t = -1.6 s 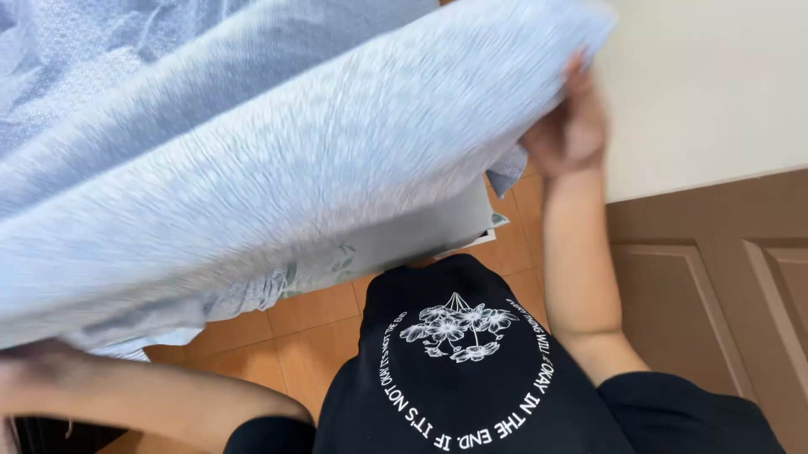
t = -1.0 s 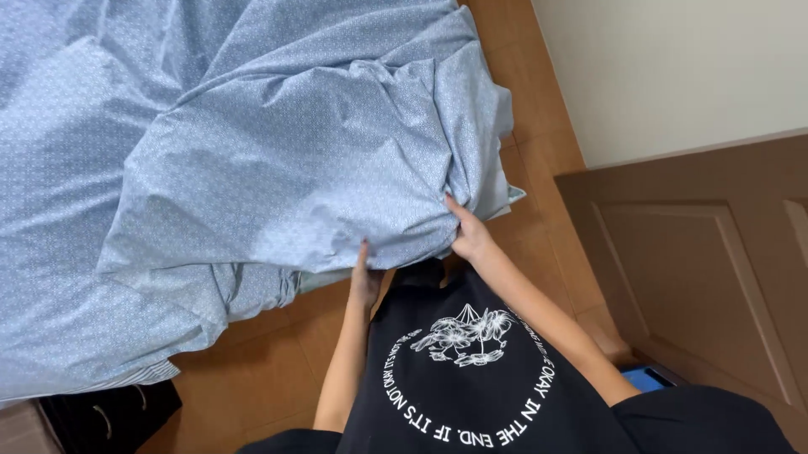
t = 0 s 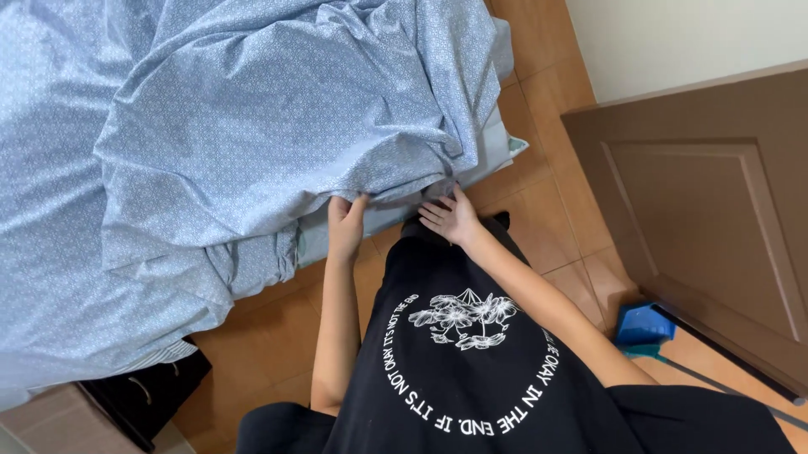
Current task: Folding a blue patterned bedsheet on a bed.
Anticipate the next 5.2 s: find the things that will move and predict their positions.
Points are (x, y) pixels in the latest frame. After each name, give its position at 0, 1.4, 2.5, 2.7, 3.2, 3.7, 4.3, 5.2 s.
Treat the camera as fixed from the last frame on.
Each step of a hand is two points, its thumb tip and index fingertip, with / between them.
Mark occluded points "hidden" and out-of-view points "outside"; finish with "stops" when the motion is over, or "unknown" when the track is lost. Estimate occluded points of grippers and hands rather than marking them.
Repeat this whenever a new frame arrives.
blue patterned flat bedsheet: (284, 107) (336, 70) (263, 91) (242, 109) (193, 187) (260, 254) (337, 445) (337, 434)
left hand: (364, 196)/(364, 186) (329, 161)/(344, 138) (261, 150)/(266, 142) (232, 178)/(239, 170) (255, 316)/(265, 304) (311, 357)/(312, 341) outside/(394, 424) (513, 449)/(512, 435)
right hand: (454, 183)/(436, 194) (510, 160)/(499, 154) (409, 155)/(385, 159) (422, 164)/(407, 157) (526, 247)/(518, 235) (573, 268)/(562, 251) outside/(664, 444) outside/(623, 418)

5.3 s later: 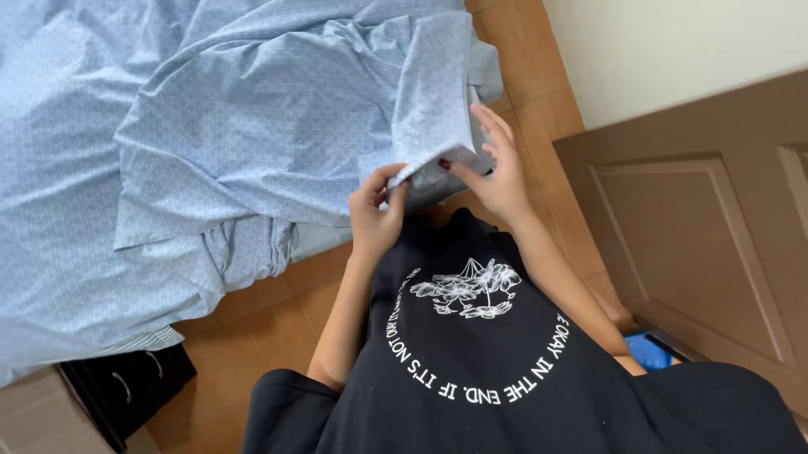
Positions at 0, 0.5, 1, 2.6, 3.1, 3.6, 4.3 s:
blue patterned flat bedsheet: (278, 107) (146, 153) (172, 187) (330, 144) (307, 20) outside outside
left hand: (398, 179)/(400, 167) (299, 220)/(277, 191) (257, 244)/(215, 215) outside (432, 116)/(430, 70) outside outside
right hand: (455, 164)/(468, 119) (307, 182)/(310, 174) (467, 267)/(491, 278) (708, 316)/(701, 307) (523, 109)/(521, 99) outside outside

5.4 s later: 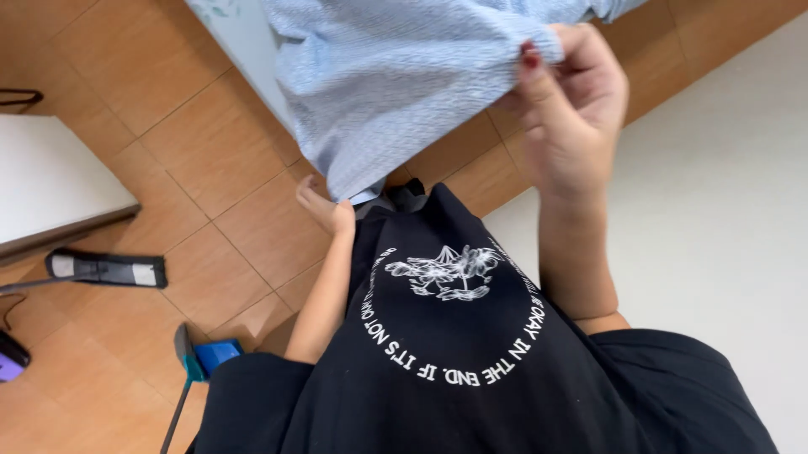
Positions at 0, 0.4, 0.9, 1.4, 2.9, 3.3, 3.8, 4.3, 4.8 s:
blue patterned flat bedsheet: (391, 63) (484, 86) (408, 105) (347, 119) (359, 106) (391, 48) outside outside (446, 25)
left hand: (340, 187)/(307, 173) (355, 201)/(341, 184) (231, 160)/(222, 136) (173, 97)/(159, 86) (170, 126)/(169, 91) (210, 173)/(218, 172) outside outside (339, 149)/(323, 145)
right hand: (530, 61)/(534, 56) (733, 86)/(710, 68) (587, 127)/(584, 136) (432, 182)/(425, 184) (400, 240)/(395, 236) (451, 208)/(447, 211) outside outside (568, 69)/(570, 79)

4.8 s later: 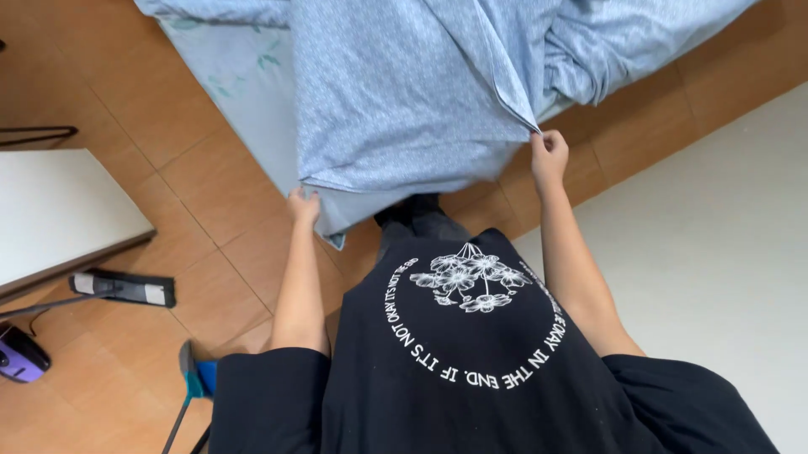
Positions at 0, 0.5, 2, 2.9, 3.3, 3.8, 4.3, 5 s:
blue patterned flat bedsheet: (417, 82) (423, 72) (423, 134) (412, 95) (417, 81) (462, 57) (469, 79) (484, 47)
left hand: (315, 190)/(300, 185) (433, 168)/(462, 163) (316, 169)/(320, 163) (299, 171)/(306, 171) (446, 139)/(460, 123) (474, 109)/(487, 85) (469, 78)/(475, 69) (483, 93)/(486, 97)
right hand: (535, 130)/(537, 140) (484, 203)/(482, 200) (555, 214)/(547, 217) (503, 207)/(504, 213) (495, 210)/(496, 214) (508, 215)/(506, 216) (507, 218)/(504, 220) (489, 241)/(488, 238)

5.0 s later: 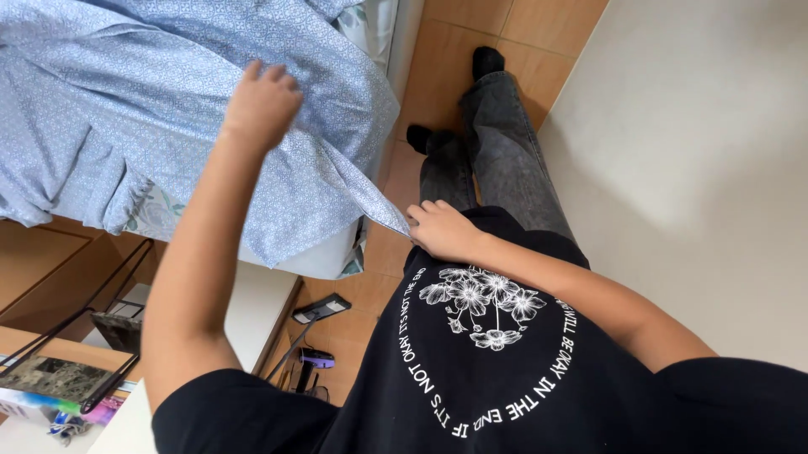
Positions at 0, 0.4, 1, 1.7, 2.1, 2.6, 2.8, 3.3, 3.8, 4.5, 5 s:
blue patterned flat bedsheet: (215, 95) (261, 87) (217, 83) (262, 85) (275, 49) (236, 84) (264, 126) (273, 151) (269, 126) (202, 66) (106, 34)
left hand: (283, 107)/(294, 100) (265, 117)/(249, 97) (264, 140)/(260, 117) (267, 58)/(259, 51) outside (289, 159)/(253, 150) (373, 222)/(375, 212) (420, 191)/(422, 172) (430, 191)/(434, 176) (378, 232)/(400, 199) (392, 235)/(398, 213)
right hand: (417, 245)/(419, 237) (447, 213)/(450, 215) (459, 195)/(459, 196) (434, 143)/(436, 142) (401, 122)/(407, 119) (384, 120)/(389, 102) (424, 156)/(425, 149) (422, 204)/(420, 189) (347, 73)/(346, 30) outside outside

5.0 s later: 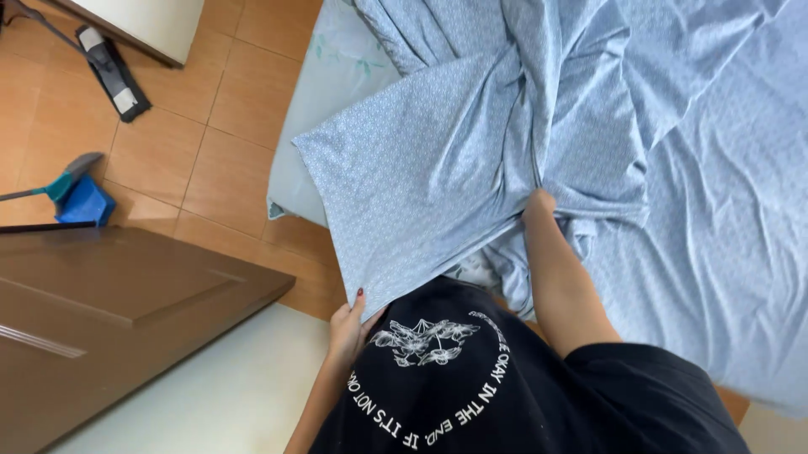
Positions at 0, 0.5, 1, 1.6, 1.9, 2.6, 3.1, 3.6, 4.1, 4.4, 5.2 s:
blue patterned flat bedsheet: (505, 120) (507, 121) (526, 121) (510, 132) (499, 144) (508, 143) (524, 139) (525, 126) (528, 125) (542, 107) outside
left hand: (357, 297)/(369, 296) (357, 297)/(362, 293) (342, 265)/(346, 259) (242, 268)/(252, 259) (214, 270)/(224, 253) (285, 307)/(286, 312) (322, 318)/(326, 319) (332, 310)/(336, 305) (328, 300)/(331, 298) (320, 259)/(321, 253) unknown
right hand: (529, 192)/(529, 198) (532, 237)/(528, 245) (523, 210)/(531, 224) (564, 191)/(574, 215) (585, 196)/(584, 204) (590, 234)/(604, 246) (589, 267)/(581, 261) (589, 261)/(577, 250) (588, 250)/(582, 255) (598, 235)/(591, 244) outside

